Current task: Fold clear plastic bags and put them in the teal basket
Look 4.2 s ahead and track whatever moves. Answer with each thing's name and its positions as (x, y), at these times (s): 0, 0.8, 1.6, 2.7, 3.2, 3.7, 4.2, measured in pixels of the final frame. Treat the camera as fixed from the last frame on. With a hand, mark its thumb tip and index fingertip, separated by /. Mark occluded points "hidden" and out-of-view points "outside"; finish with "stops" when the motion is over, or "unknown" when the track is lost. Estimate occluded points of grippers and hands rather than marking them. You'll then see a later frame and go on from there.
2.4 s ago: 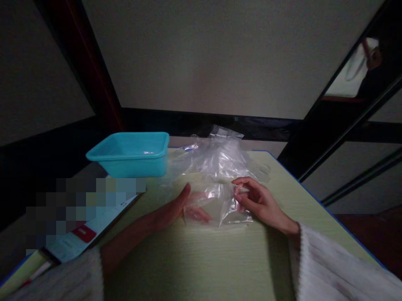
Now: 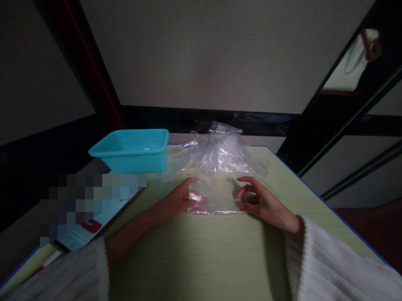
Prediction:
clear disposable plastic glove: (217, 195) (216, 201) stops
left hand: (203, 206)/(201, 182) (199, 202)/(192, 187) (188, 195)/(192, 176) (203, 234)/(207, 200) (206, 241)/(215, 207) (203, 246)/(213, 208) (192, 204)/(200, 204)
right hand: (237, 204)/(238, 183) (238, 206)/(237, 187) (230, 196)/(229, 181) (229, 213)/(225, 186) (230, 223)/(220, 189) (237, 238)/(222, 191) (234, 219)/(222, 204)

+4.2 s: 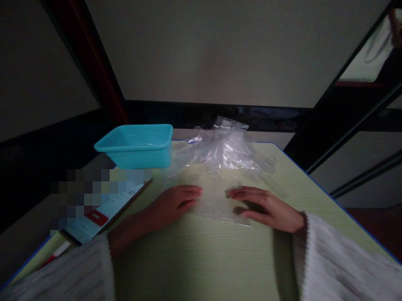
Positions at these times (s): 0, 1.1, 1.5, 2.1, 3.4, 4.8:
clear disposable plastic glove: (218, 199) (216, 197) (216, 195) (216, 195) (223, 190) (218, 211)
left hand: (197, 200)/(204, 200) (199, 224)/(203, 203) (199, 217)/(203, 204) (199, 214)/(202, 206) (193, 187)/(195, 195) (195, 187)/(193, 184)
right hand: (239, 217)/(227, 201) (243, 227)/(231, 220) (244, 222)/(231, 221) (241, 213)/(232, 216) (255, 182)/(252, 191) (234, 189)/(239, 176)

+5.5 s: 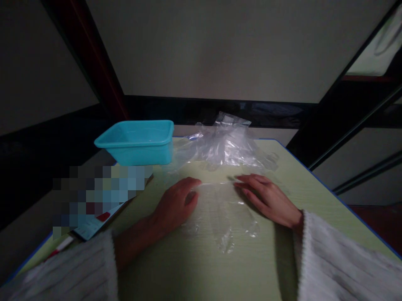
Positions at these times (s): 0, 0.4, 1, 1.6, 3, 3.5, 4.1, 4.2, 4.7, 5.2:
clear disposable plastic glove: (220, 210) (221, 208) (222, 208) (222, 208) (225, 202) stops
left hand: (195, 192)/(201, 186) (196, 196)/(203, 188) (198, 198)/(206, 192) (199, 199)/(207, 193) (202, 202)/(209, 190) (200, 198)/(205, 186) (200, 197)/(205, 186) (200, 197)/(205, 186) (201, 198)/(205, 189) (201, 198)/(206, 190)
right hand: (244, 190)/(234, 183) (242, 190)/(233, 179) (249, 192)/(241, 192) (245, 193)/(236, 189) (243, 190)/(236, 179) (243, 189)/(235, 183) (241, 190)/(232, 180) stops

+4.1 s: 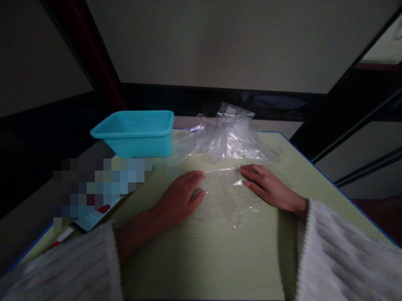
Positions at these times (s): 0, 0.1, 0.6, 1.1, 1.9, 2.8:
right hand: (244, 183)/(234, 173) (243, 183)/(234, 173) (243, 183)/(234, 173) (243, 182)/(235, 171) (245, 182)/(235, 169) (247, 185)/(239, 181)

